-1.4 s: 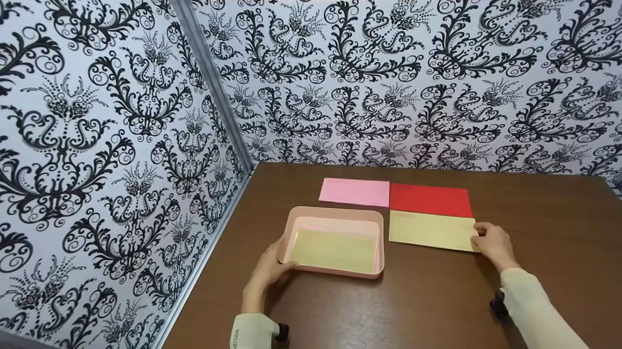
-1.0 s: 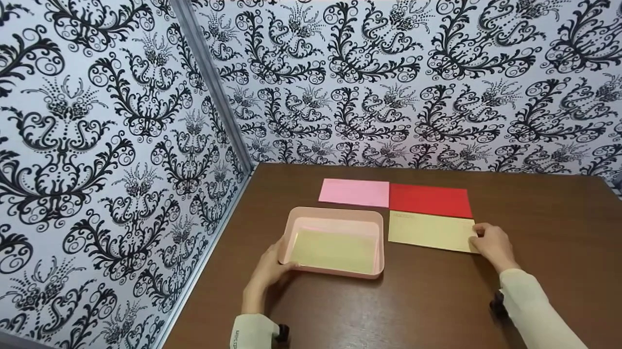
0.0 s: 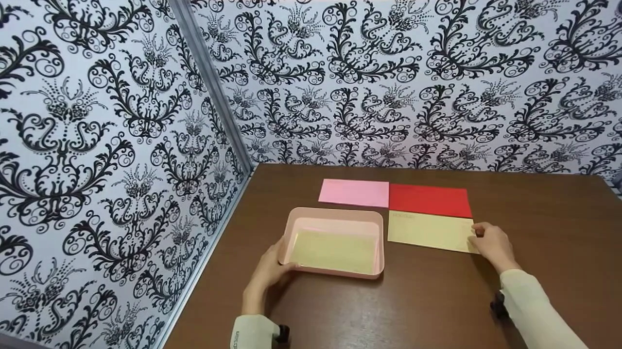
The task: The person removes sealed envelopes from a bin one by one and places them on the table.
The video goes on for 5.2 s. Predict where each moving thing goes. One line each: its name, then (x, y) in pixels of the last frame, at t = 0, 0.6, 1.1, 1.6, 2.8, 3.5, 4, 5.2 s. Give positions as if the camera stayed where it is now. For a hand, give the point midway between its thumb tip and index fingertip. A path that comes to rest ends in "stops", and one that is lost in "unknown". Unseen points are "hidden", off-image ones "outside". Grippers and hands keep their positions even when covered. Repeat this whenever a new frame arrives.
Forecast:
right hand: (474, 235) (474, 235) (473, 235) (472, 234) (467, 237) (461, 239) (458, 239) (453, 241)

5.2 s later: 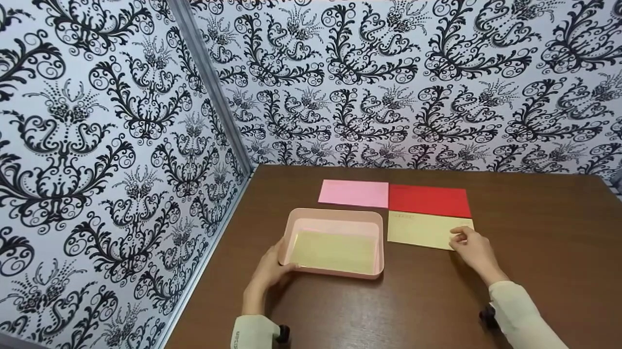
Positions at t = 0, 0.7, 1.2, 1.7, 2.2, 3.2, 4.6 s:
right hand: (453, 240) (446, 243) (443, 245) (439, 245) (435, 247) (431, 248) (427, 247)

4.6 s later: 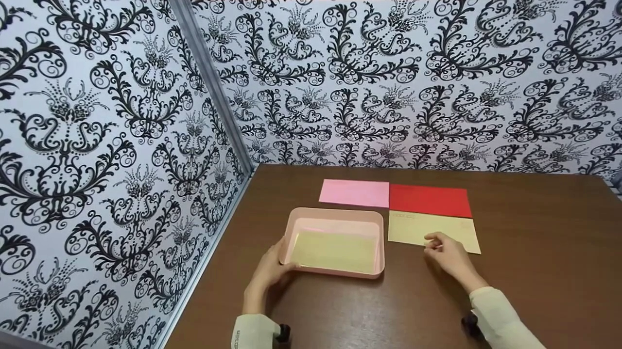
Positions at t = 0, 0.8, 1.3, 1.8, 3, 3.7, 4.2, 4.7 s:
right hand: (428, 247) (424, 246) (421, 246) (419, 246) (416, 247) (414, 246) (410, 245) (407, 244)

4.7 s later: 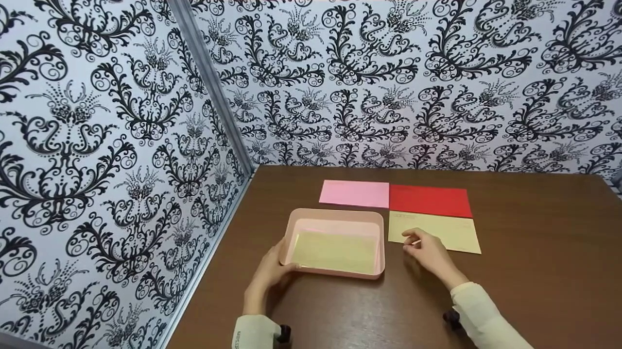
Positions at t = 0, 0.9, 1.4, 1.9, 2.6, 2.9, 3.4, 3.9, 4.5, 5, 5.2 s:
right hand: (407, 244) (397, 241) (393, 240) (388, 239) (378, 237) (373, 238) (367, 241) (362, 244) stops

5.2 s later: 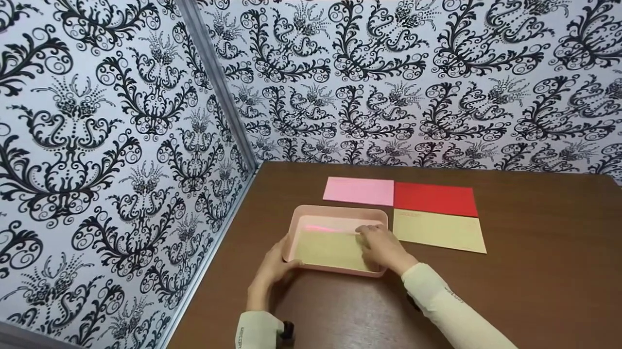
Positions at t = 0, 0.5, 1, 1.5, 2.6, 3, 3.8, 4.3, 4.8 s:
yellow envelope: (337, 250) (336, 250) (335, 249) (335, 247) (335, 245) (335, 244) (337, 242) (341, 240) (345, 240)
right hand: (361, 242) (365, 235) (373, 233) (377, 247) (378, 247) (378, 247) (381, 245) (384, 243) (390, 244)

